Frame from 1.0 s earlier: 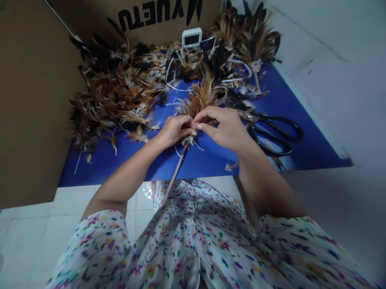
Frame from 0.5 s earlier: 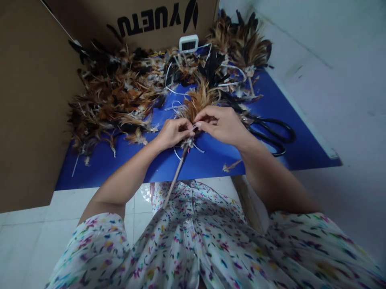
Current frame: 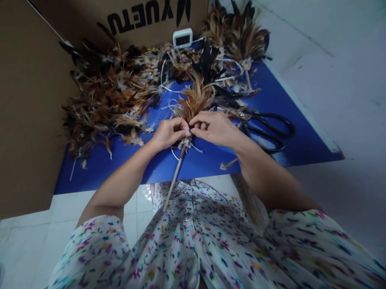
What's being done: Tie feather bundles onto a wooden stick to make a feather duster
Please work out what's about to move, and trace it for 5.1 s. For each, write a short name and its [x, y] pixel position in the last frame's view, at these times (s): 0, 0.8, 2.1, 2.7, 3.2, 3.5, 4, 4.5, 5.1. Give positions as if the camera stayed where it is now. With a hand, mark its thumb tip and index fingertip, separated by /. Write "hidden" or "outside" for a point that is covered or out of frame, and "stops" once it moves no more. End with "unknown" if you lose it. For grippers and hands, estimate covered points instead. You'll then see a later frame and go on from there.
left hand: [193, 134]/[187, 132] [194, 133]/[184, 131] [184, 133]/[182, 130] [187, 135]/[187, 136] [186, 137]/[189, 137] [185, 135]/[189, 135] [187, 136]/[190, 137] [186, 138]/[188, 140] [186, 139]/[188, 140]

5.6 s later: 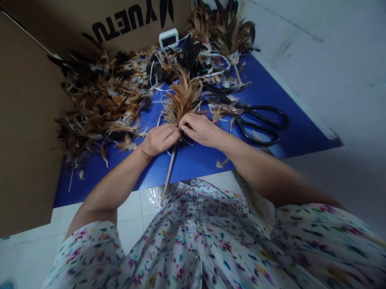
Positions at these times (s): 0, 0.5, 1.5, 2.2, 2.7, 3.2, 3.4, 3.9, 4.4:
left hand: [177, 138]/[182, 137] [177, 130]/[177, 129] [176, 128]/[172, 127] [174, 128]/[176, 128] [171, 128]/[172, 130] [171, 125]/[166, 129] [173, 124]/[167, 128] [186, 134]/[180, 131] [184, 134]/[181, 135]
right hand: [183, 127]/[181, 130] [184, 127]/[182, 129] [184, 126]/[184, 127] [189, 124]/[188, 126] [192, 125]/[190, 127] [190, 125]/[187, 127] [190, 125]/[188, 127] [185, 130]/[186, 133] [182, 132]/[181, 134]

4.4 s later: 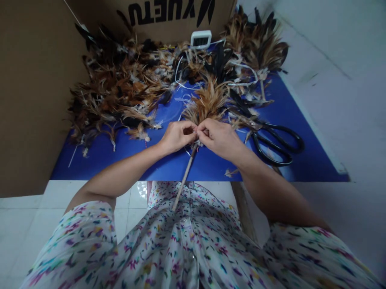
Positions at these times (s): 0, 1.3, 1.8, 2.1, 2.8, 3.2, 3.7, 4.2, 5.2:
feather duster on wooden stick: [205, 111] [204, 110] [207, 109] [208, 108] [211, 105] [213, 105] [211, 104] [208, 107] [203, 110]
small brown feather bundle: [169, 124] outside hidden hidden hidden hidden hidden hidden hidden
left hand: [200, 134]/[197, 135] [196, 134]/[193, 132] [196, 135]/[190, 132] [192, 132]/[191, 133] [192, 137]/[194, 134] [191, 135]/[194, 133] [191, 135]/[191, 135] [190, 137]/[193, 136] [200, 138]/[194, 138]
right hand: [199, 132]/[198, 134] [200, 133]/[198, 138] [200, 130]/[195, 129] [199, 130]/[196, 128] [202, 129]/[203, 123] [203, 129]/[206, 121] [206, 131]/[206, 123] [210, 132]/[208, 125] [197, 129]/[208, 130]

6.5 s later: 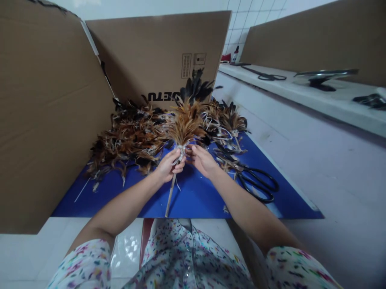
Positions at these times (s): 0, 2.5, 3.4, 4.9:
feather duster on wooden stick: [185, 132] [186, 143] [184, 136] [185, 135]
small brown feather bundle: hidden [147, 154] [185, 138] [198, 152]
right hand: [191, 146]/[189, 148] [156, 159]/[154, 159] [175, 141]/[180, 142] [189, 157]/[189, 157]

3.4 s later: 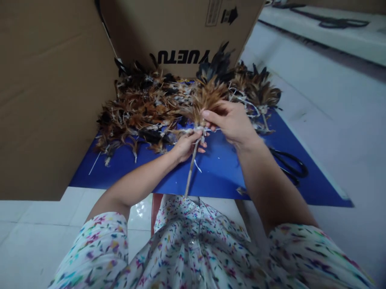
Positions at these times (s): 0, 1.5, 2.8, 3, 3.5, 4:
feather duster on wooden stick: [204, 108] [207, 107] [220, 110] [215, 111] [204, 106] [203, 105]
small brown feather bundle: [211, 109] [224, 129] [216, 119] [210, 120] hidden hidden
left hand: [204, 131]/[207, 133] [207, 128]/[202, 131] [214, 132]/[209, 139] [208, 127]/[207, 139] [202, 121]/[202, 133] [199, 120]/[199, 131]
right hand: [199, 113]/[203, 115] [214, 135]/[211, 134] [209, 127]/[209, 128] [217, 122]/[214, 127] [198, 151]/[204, 144] [210, 134]/[208, 133]

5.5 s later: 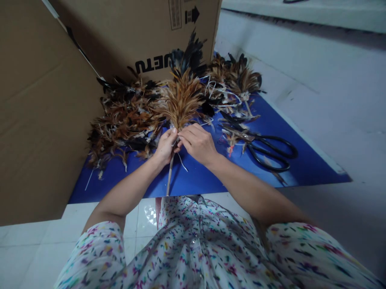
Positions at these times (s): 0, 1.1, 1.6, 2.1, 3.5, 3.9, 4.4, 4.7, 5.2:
feather duster on wooden stick: [180, 109] [184, 111] [184, 110] [182, 110] [185, 123] [180, 112] [185, 111] stops
fluffy brown feather bundle: hidden hidden hidden hidden [138, 149] [177, 111] [186, 123] stops
left hand: [180, 126]/[179, 136] [184, 128]/[185, 133] [183, 128]/[181, 134] [182, 127]/[179, 135] [187, 143]/[184, 143] [185, 134]/[184, 139] [188, 137]/[187, 140] [190, 137]/[186, 139] [183, 138]/[185, 138]
right hand: [180, 136]/[177, 138] [185, 132]/[188, 134] [189, 120]/[192, 127] [196, 118]/[198, 120] [148, 152]/[147, 152] [169, 120]/[174, 121] [178, 133]/[180, 134] stops

